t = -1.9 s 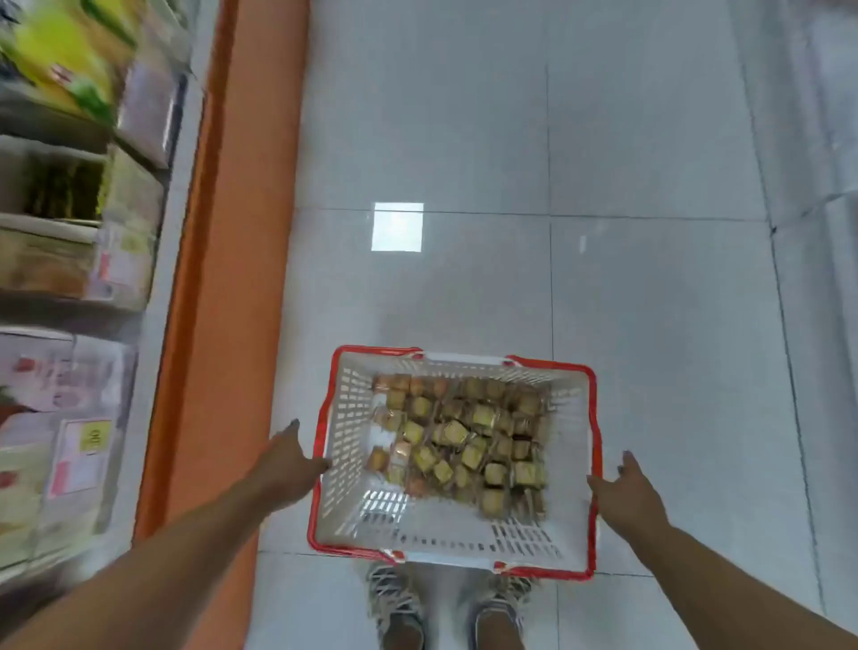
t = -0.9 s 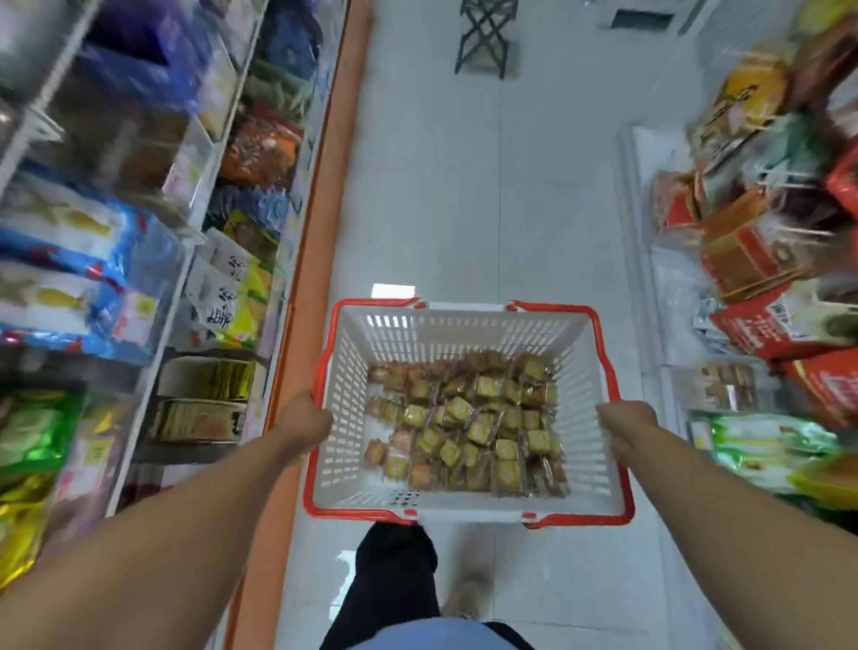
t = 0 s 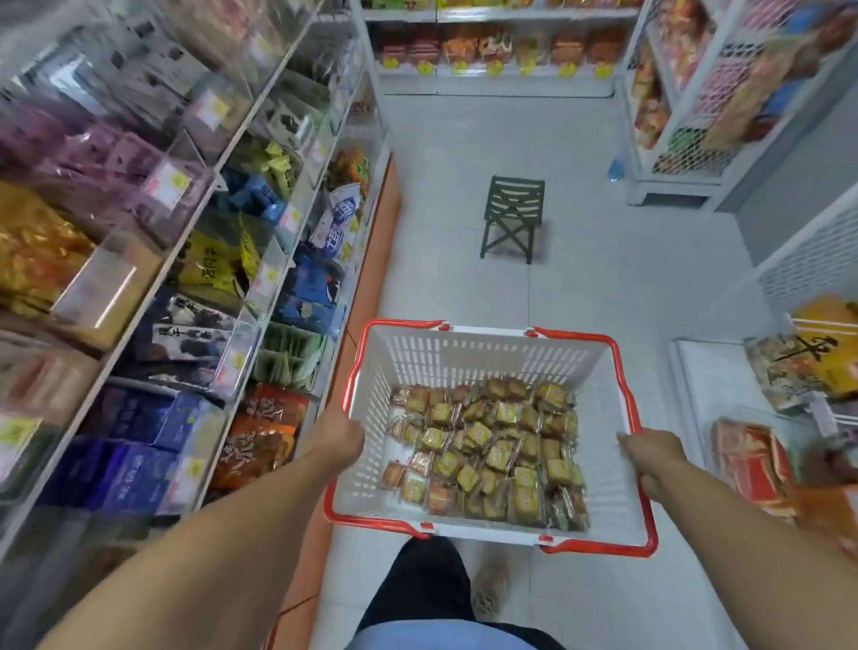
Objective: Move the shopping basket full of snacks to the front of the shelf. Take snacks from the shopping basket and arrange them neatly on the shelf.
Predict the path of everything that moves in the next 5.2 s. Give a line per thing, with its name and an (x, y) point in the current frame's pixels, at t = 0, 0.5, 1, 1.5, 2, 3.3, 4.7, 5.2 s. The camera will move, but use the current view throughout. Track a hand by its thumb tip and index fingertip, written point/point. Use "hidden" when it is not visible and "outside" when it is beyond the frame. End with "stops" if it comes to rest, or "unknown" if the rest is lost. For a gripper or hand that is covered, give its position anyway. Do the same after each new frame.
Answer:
white shopping basket with red handles: (488, 436) (484, 237) (490, 124) (457, 79) (431, 82) (429, 192) (423, 175) (423, 175)
left hand: (349, 423)/(343, 424) (385, 248)/(384, 252) (410, 148)/(401, 158) (405, 111)/(400, 120) (406, 141)/(405, 153) (421, 238)/(421, 246) (441, 224)/(426, 218) (442, 224)/(441, 224)
right hand: (616, 439)/(619, 440) (580, 236)/(585, 245) (559, 119)/(564, 126) (506, 64)/(513, 66) (454, 59)/(454, 64) (429, 174)/(429, 176) (449, 212)/(430, 217) (454, 207)/(448, 216)

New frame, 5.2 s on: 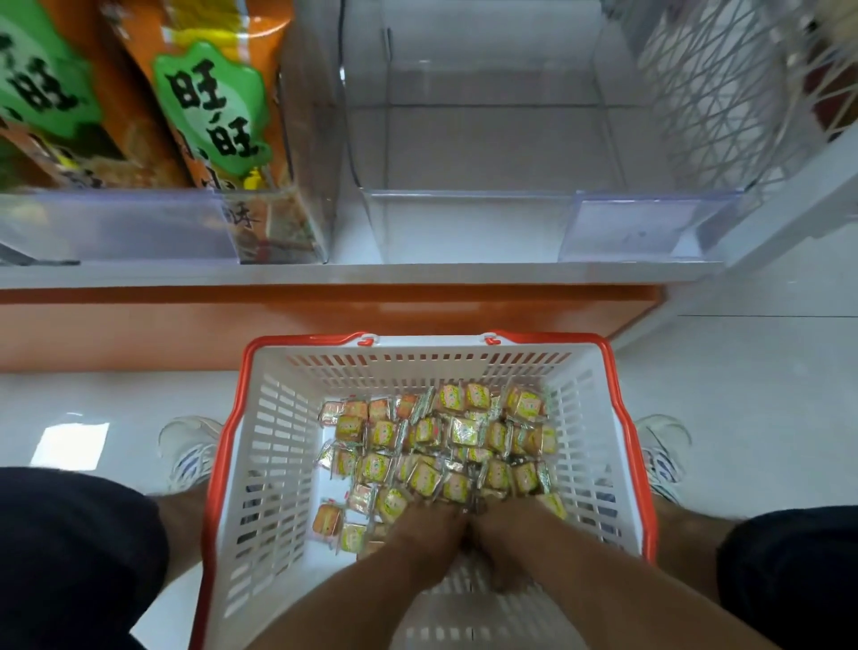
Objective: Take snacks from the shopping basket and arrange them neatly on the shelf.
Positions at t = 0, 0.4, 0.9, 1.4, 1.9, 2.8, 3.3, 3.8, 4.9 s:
bunch of small wrapped snack cakes: hidden (496, 542) (501, 374) (457, 182) (466, 186) (479, 180) (518, 188) (484, 205) (418, 64)
bunch of small wrapped snack cakes: hidden (435, 482) (393, 360) (340, 189) (348, 198) (348, 199) (352, 199) (351, 195) (397, 118)
left hand: (443, 535)/(454, 527) (450, 501)/(427, 481) (424, 351)/(409, 326) (394, 184)/(403, 174) (388, 213)/(374, 180) (449, 225)/(426, 203) (433, 210)/(379, 164) (435, 197)/(376, 147) (463, 150)/outside
right hand: (516, 586)/(493, 550) (511, 578)/(496, 546) (523, 404)/(505, 350) (438, 187)/(432, 139) (449, 207)/(462, 192) (440, 265)/(443, 202) (505, 231)/(516, 96) (511, 202)/(439, 215) (412, 108)/(418, 33)

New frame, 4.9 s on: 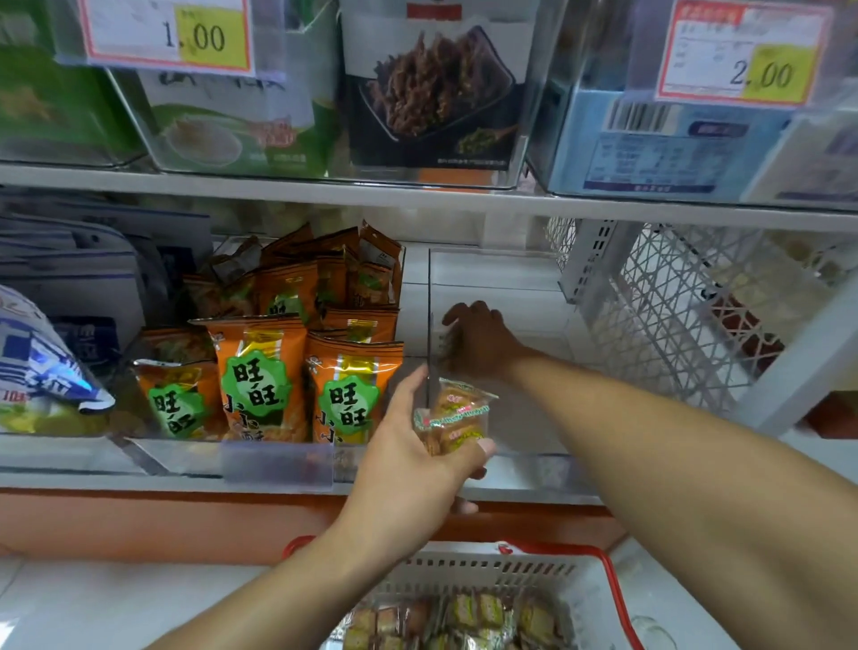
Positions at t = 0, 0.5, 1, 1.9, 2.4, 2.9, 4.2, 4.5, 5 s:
bunch of small wrapped snack cakes: (456, 418) (456, 418) (452, 435) (517, 485) (480, 498) (499, 409) (450, 373) stops
left hand: (495, 443)/(428, 350) (499, 441)/(433, 351) (495, 461)/(438, 384) (448, 499)/(468, 514) (439, 492)/(460, 462) (486, 459)/(471, 365) (495, 515)/(488, 422) (480, 562)/(477, 524) outside
right hand: (445, 367)/(450, 323) (448, 337)/(461, 309) (463, 339)/(461, 335) (523, 451)/(491, 464) (498, 510)/(478, 465) (497, 429)/(490, 376) (477, 338)/(488, 300) (541, 433)/(524, 437) outside/(462, 616)

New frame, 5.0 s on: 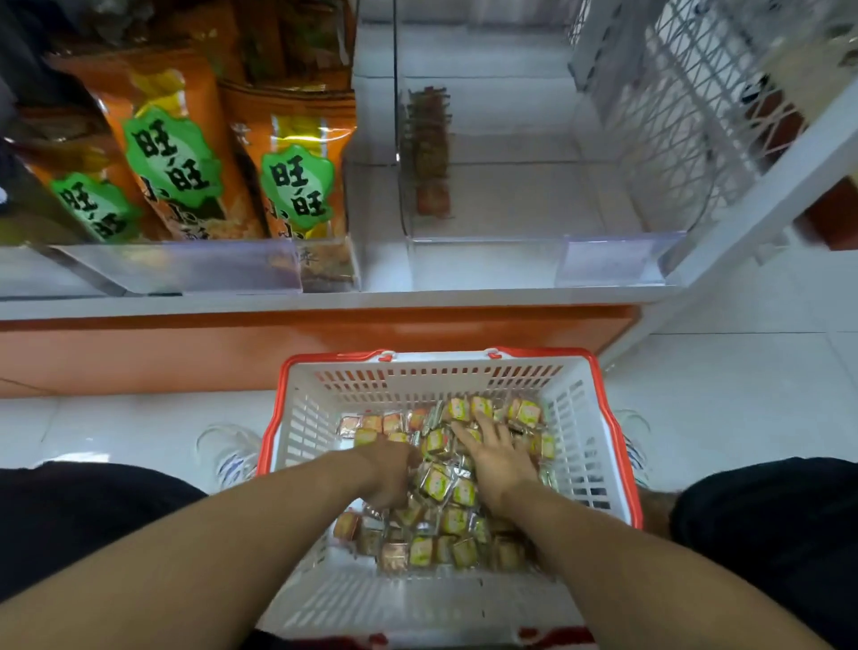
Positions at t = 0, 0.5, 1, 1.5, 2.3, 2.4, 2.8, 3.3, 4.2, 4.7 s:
bunch of small wrapped snack cakes: hidden hidden (463, 470) (456, 389) (455, 245) (456, 248) (424, 242) (437, 237) (419, 231) (433, 218)
left hand: (400, 494)/(412, 463) (406, 509)/(449, 472) (414, 501)/(430, 484) (456, 402)/(479, 399) (493, 268)/(514, 248) (488, 276)/(495, 240) (468, 274)/(457, 213) (442, 257)/(434, 217) (453, 209)/(419, 173) (389, 203)/(419, 176)
right hand: (503, 479)/(455, 413) (500, 493)/(469, 449) (497, 487)/(475, 461) (443, 401)/(435, 349) (467, 216)/(438, 181) (498, 175)/(469, 149) (482, 220)/(451, 152) (481, 233)/(479, 170) (458, 258)/(444, 231) (483, 255)/(449, 250)

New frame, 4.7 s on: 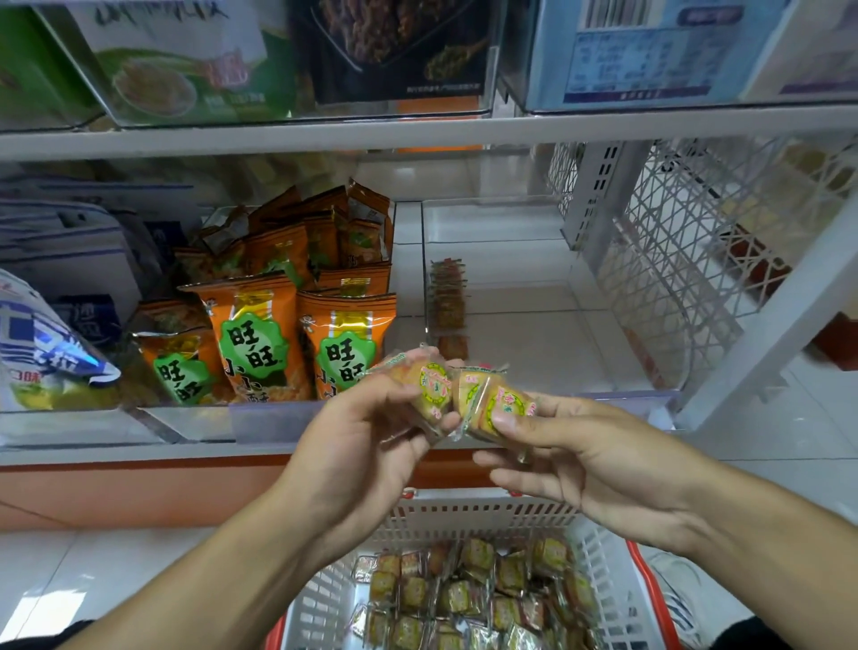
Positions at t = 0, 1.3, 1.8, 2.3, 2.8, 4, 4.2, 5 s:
bunch of small wrapped snack cakes: (459, 395) (474, 470) (484, 470) (517, 411) (496, 416) (470, 389) (466, 377) (465, 379)
left hand: (424, 388)/(446, 357) (493, 417)/(526, 444) (472, 370)/(517, 441) (431, 394)/(469, 418) (474, 441)/(464, 373) (476, 418)/(431, 308) (475, 416)/(433, 305) (471, 434)/(427, 319)
right hand: (502, 433)/(472, 417) (497, 500)/(459, 468) (496, 516)/(462, 438) (532, 452)/(505, 385) (532, 469)/(493, 416) (481, 402)/(480, 413) (473, 396)/(469, 396) (467, 395)/(455, 377)

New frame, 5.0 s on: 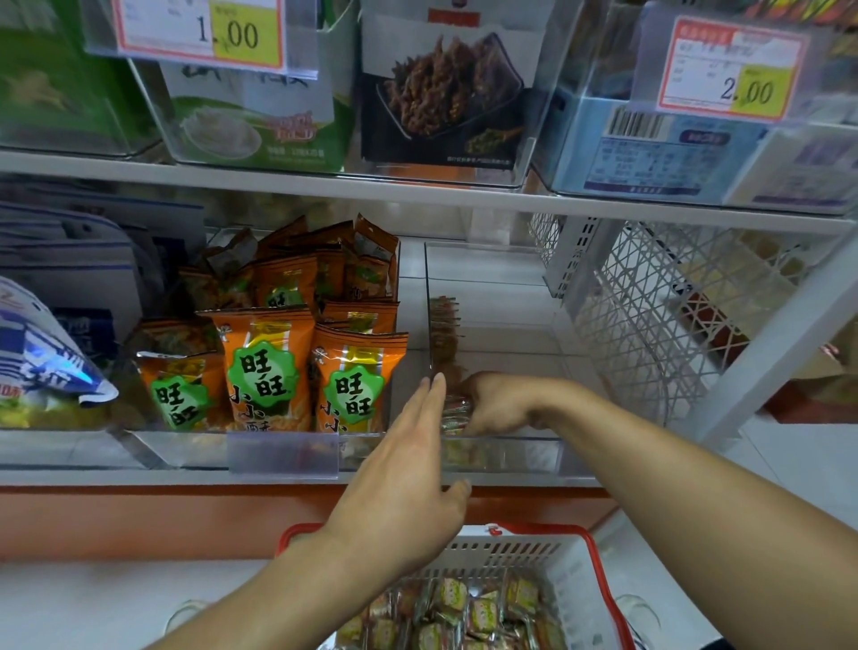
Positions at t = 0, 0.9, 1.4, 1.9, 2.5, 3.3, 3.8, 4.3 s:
bunch of small wrapped snack cakes: (456, 415) (455, 392) (452, 373) (455, 375) (444, 371) (442, 386) stops
left hand: (471, 473)/(436, 359) (472, 481)/(436, 361) (477, 482)/(436, 366) (477, 482)/(438, 365) (473, 495)/(443, 373) (451, 598)/(447, 556) (404, 641)/(404, 594) (413, 637)/(424, 592)
right hand: (459, 433)/(447, 414) (428, 392)/(432, 394) (455, 373)/(420, 363) (462, 404)/(470, 328) (419, 370)/(454, 318) (493, 512)/(479, 516) (486, 627)/(462, 561) outside/(435, 576)

